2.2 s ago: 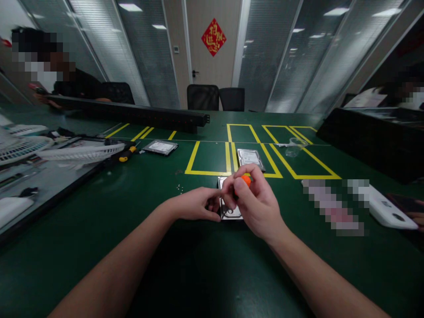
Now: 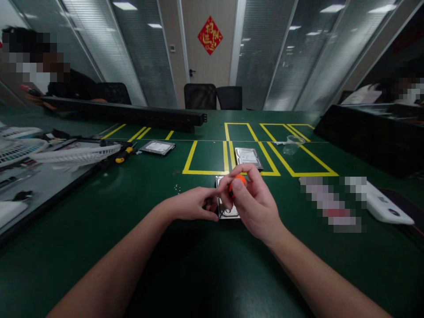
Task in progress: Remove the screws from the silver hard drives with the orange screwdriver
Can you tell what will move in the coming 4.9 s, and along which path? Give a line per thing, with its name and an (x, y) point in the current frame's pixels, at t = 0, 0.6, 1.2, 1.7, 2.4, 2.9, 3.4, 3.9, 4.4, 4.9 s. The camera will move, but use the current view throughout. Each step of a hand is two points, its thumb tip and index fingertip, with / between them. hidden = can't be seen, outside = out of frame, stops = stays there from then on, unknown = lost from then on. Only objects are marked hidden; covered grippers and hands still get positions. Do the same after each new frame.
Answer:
right hand: (236, 180)/(234, 178) (246, 172)/(229, 179) (234, 183)/(236, 182) (234, 183)/(234, 180) (238, 179)/(232, 182) (234, 183)/(237, 184) (235, 183)/(237, 181) (239, 179)/(233, 179) (250, 172)/(229, 179) (247, 174)/(230, 186)

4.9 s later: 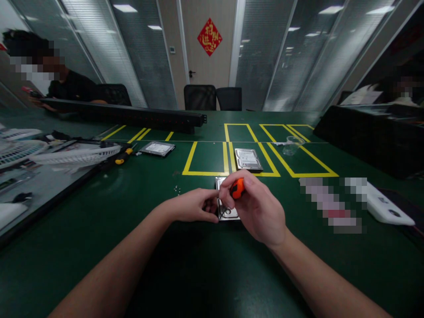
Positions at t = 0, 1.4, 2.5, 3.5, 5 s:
orange screwdriver: (237, 189) (235, 189) (246, 187) (264, 188) (255, 207)
left hand: (220, 223)/(221, 210) (219, 223)/(223, 210) (216, 218)/(219, 203) (178, 187)/(175, 189) (238, 197)/(239, 199)
right hand: (246, 176)/(229, 188) (243, 178)/(232, 189) (255, 176)/(243, 186) (255, 190)/(255, 191) (249, 203)/(239, 199)

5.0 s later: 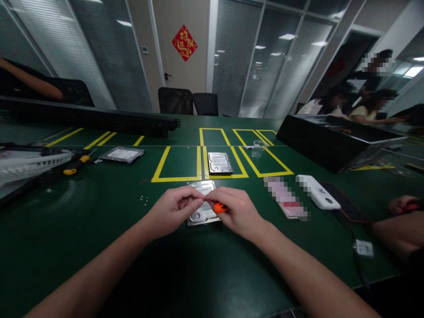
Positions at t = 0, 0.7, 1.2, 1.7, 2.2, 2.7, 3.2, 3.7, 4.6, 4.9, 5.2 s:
orange screwdriver: (219, 208) (224, 210) (231, 209) (228, 211) stops
left hand: (203, 201)/(206, 202) (171, 181)/(169, 184) stops
right hand: (215, 206)/(204, 203) (223, 215)/(216, 215) (231, 216)/(226, 217) (229, 218)/(223, 218) (227, 220)/(223, 219) (226, 220)/(223, 220) (227, 219)/(222, 219) (228, 221)/(224, 222) stops

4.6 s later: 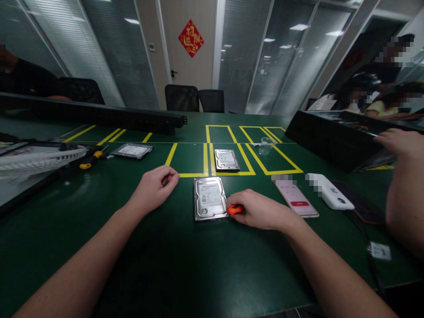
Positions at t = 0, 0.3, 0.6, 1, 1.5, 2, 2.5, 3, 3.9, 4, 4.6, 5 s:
orange screwdriver: (235, 209) (235, 209) (235, 210) (236, 210) (266, 180) (257, 184) (253, 186) (245, 190) (244, 184) stops
left hand: (178, 177)/(177, 181) (178, 177)/(177, 181) (179, 177)/(177, 181) (178, 177)/(177, 181) (184, 199)/(192, 187) (186, 205)/(197, 186) stops
right hand: (235, 218)/(231, 218) (235, 217)/(231, 218) (236, 218)/(233, 218) (236, 219)/(234, 219) (275, 161)/(263, 180) (263, 167)/(255, 186) (258, 169)/(251, 187) (250, 174)/(242, 186) (251, 173)/(239, 180) (244, 179)/(244, 181) (249, 176)/(241, 179) (243, 181)/(245, 179)

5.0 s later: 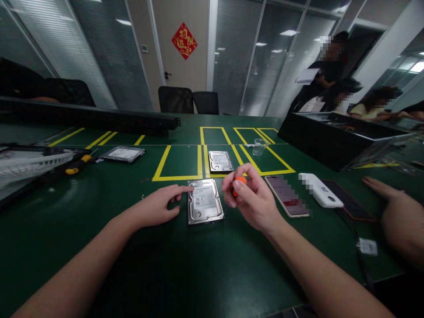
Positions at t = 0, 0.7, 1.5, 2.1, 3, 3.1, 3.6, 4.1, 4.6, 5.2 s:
right hand: (235, 183)/(237, 181) (241, 175)/(234, 182) (247, 173)/(230, 181) (248, 172)/(230, 188) (248, 173)/(231, 185) (241, 178)/(234, 187) (239, 181)/(235, 186) (238, 181)/(238, 185) (238, 182)/(239, 185) (243, 178)/(236, 182)

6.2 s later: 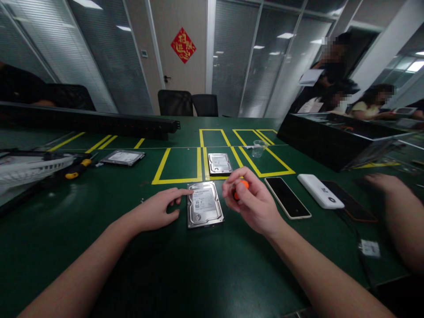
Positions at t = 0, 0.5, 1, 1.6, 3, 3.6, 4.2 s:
orange screwdriver: (240, 189) (238, 190) (238, 189) (236, 194) (236, 195) (255, 183) (264, 173)
right hand: (238, 183)/(232, 184) (243, 179)/(232, 184) (245, 177)/(230, 186) (239, 182)/(235, 190) (236, 188)/(234, 191) (262, 171)/(250, 182) (258, 168)/(254, 177)

